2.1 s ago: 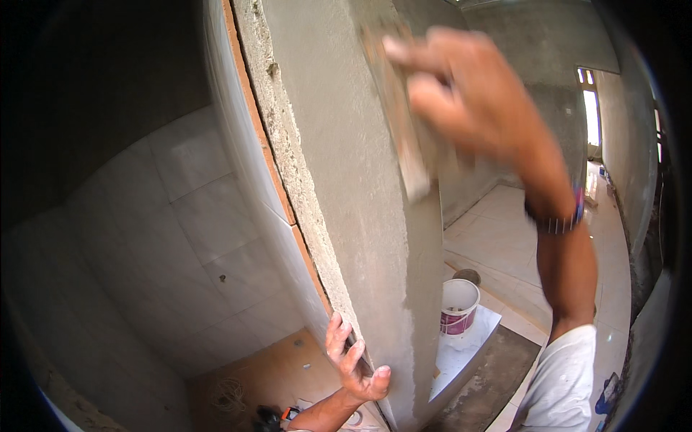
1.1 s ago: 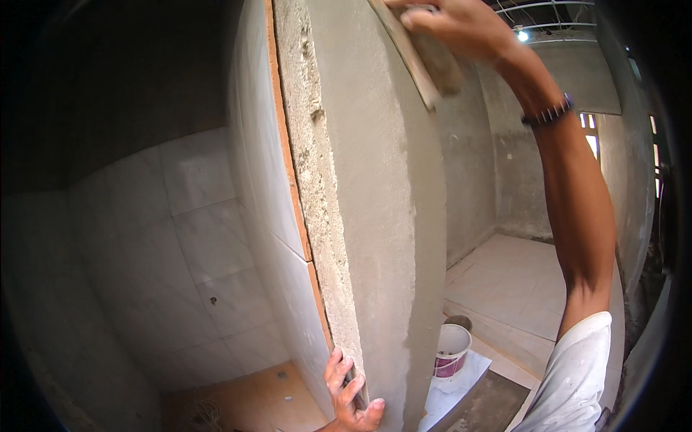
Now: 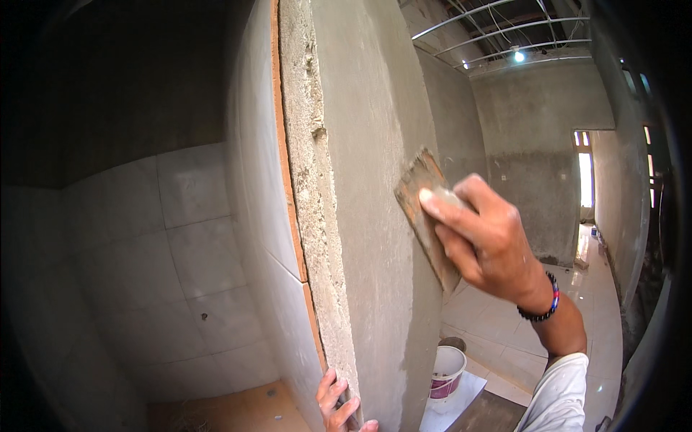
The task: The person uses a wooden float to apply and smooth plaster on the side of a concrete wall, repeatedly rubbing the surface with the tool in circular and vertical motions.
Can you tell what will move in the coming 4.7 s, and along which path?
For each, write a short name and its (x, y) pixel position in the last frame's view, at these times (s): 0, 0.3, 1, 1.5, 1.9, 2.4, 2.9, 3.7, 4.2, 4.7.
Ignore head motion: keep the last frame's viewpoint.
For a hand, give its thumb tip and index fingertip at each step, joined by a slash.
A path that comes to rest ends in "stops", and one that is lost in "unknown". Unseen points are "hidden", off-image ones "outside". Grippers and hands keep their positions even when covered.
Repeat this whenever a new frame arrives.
wooden plastering float: (435, 219) (428, 16) (417, 34) (421, 244) (385, 121) (442, 260) (410, 109) (422, 150) (430, 179) (420, 199)
left hand: (373, 423)/(352, 395) (378, 428)/(355, 398) (374, 426)/(350, 396) (372, 426)/(347, 397) (364, 427)/(335, 400) (367, 430)/(341, 405) (366, 427)/(340, 404) (378, 426)/(353, 399) stops
right hand: (439, 209)/(420, 181) outside (398, 5)/outside (436, 256)/(417, 213) (387, 111)/(373, 83) (447, 283)/(433, 243) (419, 62)/(404, 61) (431, 133)/(411, 113) (436, 151)/(416, 125) (428, 178)/(408, 152)

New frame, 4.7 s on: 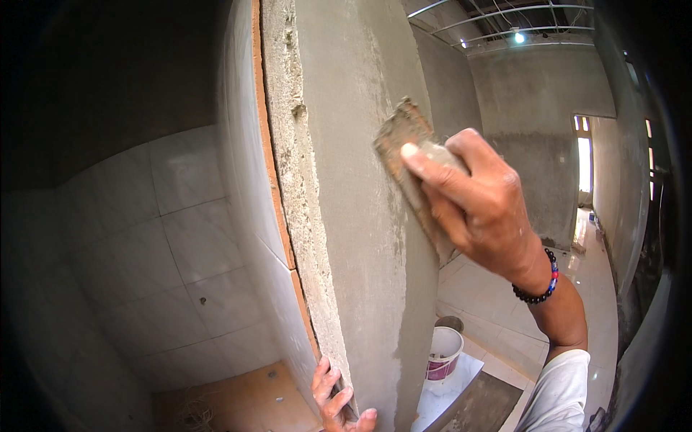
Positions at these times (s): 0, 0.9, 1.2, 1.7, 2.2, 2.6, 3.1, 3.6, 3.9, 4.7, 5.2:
wooden plastering float: (419, 176) (435, 18) (397, 72) (394, 47) (408, 9) (414, 18) (423, 2) (440, 295) (394, 144) (424, 345) (427, 185)
left hand: (373, 411)/(347, 387) (379, 417)/(357, 388) (375, 414)/(351, 386) (378, 410)/(353, 382) (384, 411)/(360, 384) (383, 409)/(360, 383) (381, 417)/(358, 390) (367, 411)/(332, 388) (353, 408)/(317, 390) (398, 365)/(363, 312) (370, 289)/(338, 215)
right hand: (428, 154)/(406, 126) outside (402, 24)/(378, 9) (390, 4)/outside outside outside outside (443, 312)/(430, 285) (404, 140)/(387, 102) (426, 355)/(413, 334) (450, 212)/(426, 182)

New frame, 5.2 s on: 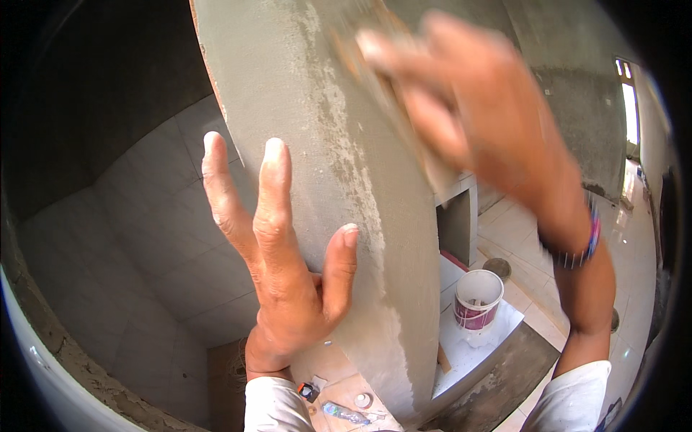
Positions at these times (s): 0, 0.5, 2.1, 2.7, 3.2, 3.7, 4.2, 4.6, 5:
wooden plastering float: (402, 92) (380, 32) (357, 28) (432, 107) outside (418, 91) outside outside (468, 10)
left hand: (343, 223)/(267, 140) (346, 227)/(274, 138) (345, 216)/(312, 129) (344, 213)/(306, 129) (355, 231)/(306, 138) (354, 223)/(314, 139) (364, 226)/(307, 139) (357, 220)/(315, 141) (354, 220)/(316, 142)
right hand: (441, 124)/(401, 88) outside (372, 6)/outside (444, 110)/(407, 72) outside (435, 98)/(400, 53) outside outside outside

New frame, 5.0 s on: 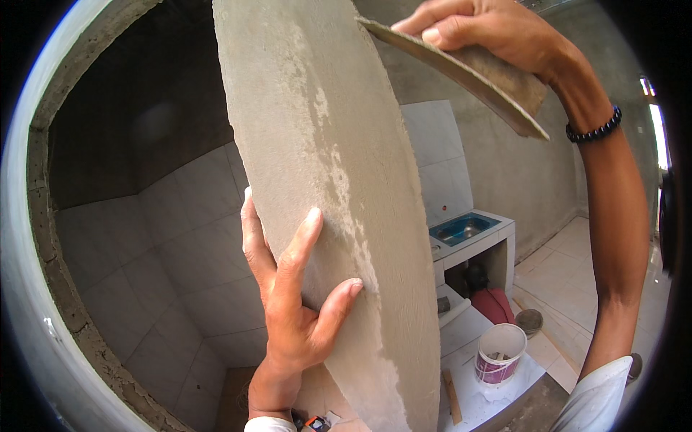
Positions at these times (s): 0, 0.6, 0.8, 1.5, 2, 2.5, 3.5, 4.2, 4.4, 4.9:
wooden plastering float: (470, 70) (412, 13) (396, 1) (413, 26) outside (409, 16) outside outside outside outside
left hand: (356, 280)/(322, 215) (350, 282)/(317, 221) (354, 284)/(320, 222) (338, 291)/(302, 234) (350, 299)/(313, 240) (350, 298)/(318, 248) (362, 292)/(340, 243) (371, 298)/(349, 247) unknown
right hand: (436, 42)/(406, 33) outside outside outside outside outside outside outside outside outside

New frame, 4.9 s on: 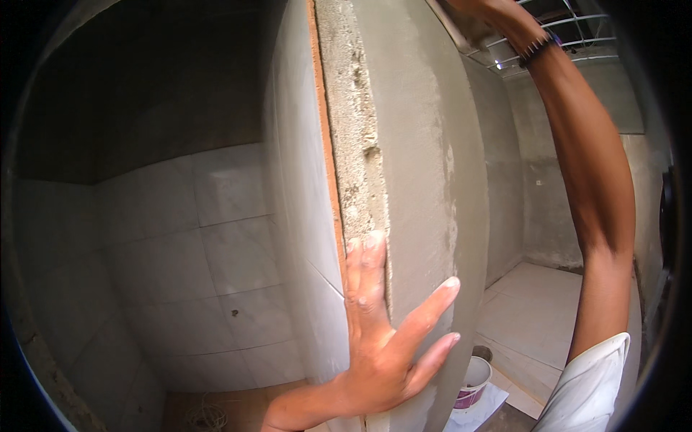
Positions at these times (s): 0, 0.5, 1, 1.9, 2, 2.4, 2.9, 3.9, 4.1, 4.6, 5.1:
wooden plastering float: (460, 24) (438, 30) (442, 30) (429, 12) (425, 1) outside (464, 202) (440, 198) (463, 149) (473, 159) (455, 142)
left hand: (438, 331)/(442, 288) (441, 332)/(444, 286) (449, 330)/(451, 282) (448, 333)/(451, 282) (451, 334)/(455, 284) (455, 335)/(458, 287) (430, 334)/(430, 290) (424, 274)/(434, 182) (405, 257)/(398, 171) (437, 291)/(431, 199) (442, 297)/(442, 217)
right hand: outside outside outside outside outside outside (467, 196)/(452, 145) (457, 185)/(437, 138) (463, 113)/(453, 90) (472, 115)/(461, 92) (458, 99)/(446, 74)

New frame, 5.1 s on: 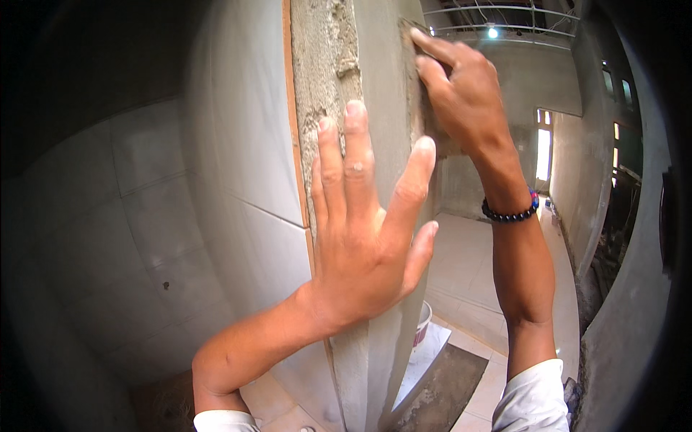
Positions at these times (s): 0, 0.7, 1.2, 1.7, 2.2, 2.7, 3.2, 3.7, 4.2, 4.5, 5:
wooden plastering float: (419, 86) (436, 71) (469, 69) (415, 49) (431, 62) (430, 36) (442, 38) (444, 40) (414, 26) (420, 23) (441, 9)
left hand: (413, 225)/(421, 143) (418, 229)/(430, 152) (389, 192)/(405, 86) (362, 80)/(369, 8) (410, 123)/(398, 44) (413, 132)/(408, 64) (421, 181)/(422, 110) (429, 227)/(430, 155) (418, 254)/(428, 197) (420, 260)/(432, 201) (426, 285)/(436, 214)
right hand: (430, 48)/(420, 27) (432, 22)/(411, 1) (466, 35)/(458, 21) (428, 16)/(407, 0) (432, 16)/outside outside (439, 1)/outside (440, 12)/outside outside outside outside

